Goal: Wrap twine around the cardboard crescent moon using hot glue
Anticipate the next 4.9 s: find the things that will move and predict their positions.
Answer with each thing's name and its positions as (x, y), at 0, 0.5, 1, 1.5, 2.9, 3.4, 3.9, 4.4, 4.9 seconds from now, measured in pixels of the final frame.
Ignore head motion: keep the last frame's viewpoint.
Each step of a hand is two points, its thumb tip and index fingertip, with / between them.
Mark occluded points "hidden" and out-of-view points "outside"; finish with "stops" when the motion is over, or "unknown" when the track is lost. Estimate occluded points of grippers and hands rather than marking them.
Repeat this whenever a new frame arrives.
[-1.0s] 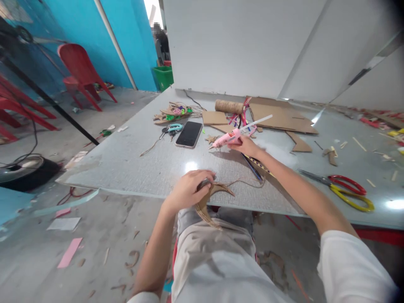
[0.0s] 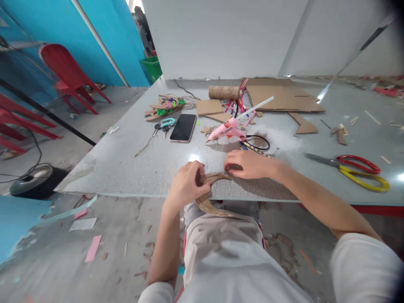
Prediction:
cardboard crescent moon: (205, 196) (205, 194) (208, 193) (207, 194) (209, 190) stops
length of jute twine: (225, 172) (225, 170) (227, 169) (225, 167) (215, 170) (214, 170) (217, 167) (220, 168) (222, 169)
left hand: (207, 181)/(202, 175) (206, 180)/(203, 171) (207, 177)/(203, 173) (209, 183)/(207, 176) (209, 179)/(211, 173) stops
right hand: (230, 171)/(227, 172) (227, 168)/(227, 170) (230, 169)/(227, 171) (227, 163)/(224, 164) (223, 171)/(215, 171) (222, 171)/(214, 170) (222, 168)/(215, 166) (226, 168)/(222, 170) (225, 167)/(220, 168)

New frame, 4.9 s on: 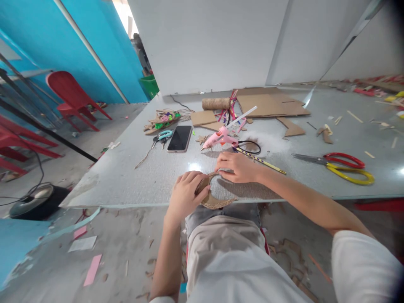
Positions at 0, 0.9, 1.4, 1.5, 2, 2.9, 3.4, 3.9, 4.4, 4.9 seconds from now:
cardboard crescent moon: (207, 194) (206, 195) (207, 196) (206, 196) (211, 198) (207, 203) stops
length of jute twine: (215, 173) (216, 173) (214, 175) (213, 174) (214, 171) (214, 174) (224, 175) (226, 176) (215, 178) (223, 176)
left hand: (208, 186)/(208, 179) (207, 185)/(206, 178) (207, 185)/(205, 179) (206, 185)/(204, 177) (209, 175)/(209, 174) (202, 176)/(208, 178) (203, 176)/(208, 178) (202, 175)/(208, 178) (200, 172)/(209, 180) (200, 171)/(208, 180)
right hand: (219, 173)/(215, 174) (222, 173)/(218, 175) (216, 178)/(214, 175) (216, 175)/(213, 174) (215, 176)/(208, 172) (216, 174)/(211, 171) (220, 160)/(220, 162) (219, 157)/(232, 167) (211, 178)/(220, 184) (216, 187)/(217, 177)

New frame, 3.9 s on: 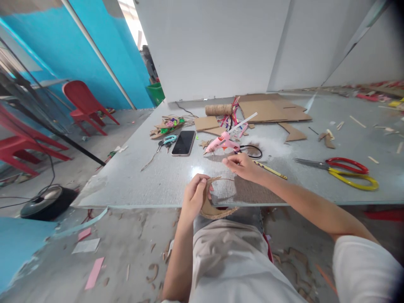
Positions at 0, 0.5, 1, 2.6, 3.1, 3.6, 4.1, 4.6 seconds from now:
cardboard crescent moon: (208, 207) (208, 207) (208, 206) (204, 203) (202, 166) (206, 139) (203, 175) (201, 172)
red and yellow scissors: (338, 170) (338, 170) (338, 170) hidden (348, 184) (324, 157) (254, 146) (254, 152)
length of jute twine: (227, 179) (216, 181) (224, 180) (227, 178) (229, 161) (246, 163) (235, 173) (233, 175)
left hand: (205, 178)/(210, 181) (203, 175)/(211, 183) (203, 174)/(210, 183) (202, 173)/(206, 171) (208, 135)/(213, 135) (219, 96)/(228, 100) (217, 156)/(218, 153) (213, 149)/(217, 148)
right hand: (221, 161)/(233, 170) (213, 181)/(221, 188) (218, 190)/(218, 180) unknown

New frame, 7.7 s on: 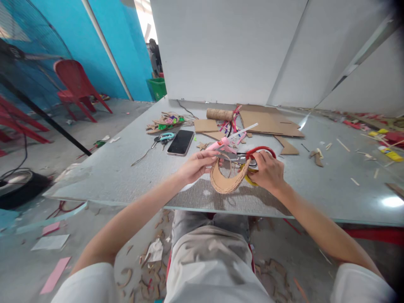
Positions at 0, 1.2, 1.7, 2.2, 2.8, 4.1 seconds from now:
cardboard crescent moon: (222, 182) (222, 184) (191, 156) (180, 201) (208, 206) (201, 202)
red and yellow scissors: (246, 160) (245, 162) (276, 157) (299, 172) (299, 168) (298, 168)
length of jute twine: (232, 173) (232, 174) (212, 171) stops
left hand: (218, 160)/(219, 155) (219, 161)/(220, 159) (195, 145)/(198, 138) (188, 174)/(193, 175) (209, 190)/(214, 181) (200, 202)/(206, 184)
right hand: (245, 164)/(250, 157) (241, 166)/(250, 162) (269, 160)/(276, 151) (297, 174)/(297, 171) (298, 171)/(299, 166) (297, 172)/(299, 167)

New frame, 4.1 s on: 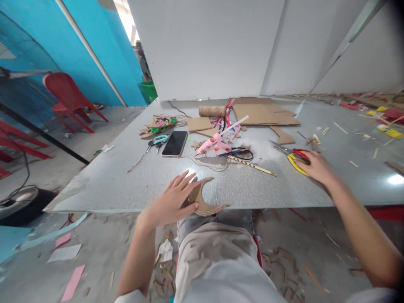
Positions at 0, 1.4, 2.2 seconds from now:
pink hot glue gun: (213, 144) (208, 142) (228, 162)
cardboard crescent moon: (199, 200) (211, 195) (216, 185)
red and yellow scissors: (294, 157) (279, 159) (279, 159)
left hand: (197, 201)/(203, 182) (205, 206)/(200, 192) (221, 208)/(215, 190)
right hand: (294, 160)/(296, 155) (212, 151)/(213, 147) (235, 168)/(241, 170)

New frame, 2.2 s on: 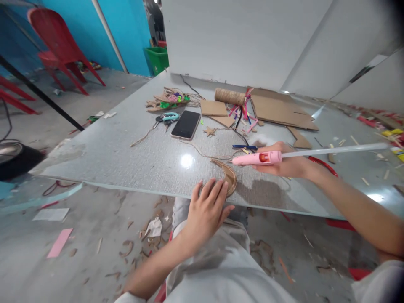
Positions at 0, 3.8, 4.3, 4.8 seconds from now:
pink hot glue gun: (261, 159) hidden (232, 131) (233, 131)
cardboard crescent moon: (230, 179) (238, 184) stops
left hand: (232, 204)/(229, 184) (236, 205)/(236, 188) stops

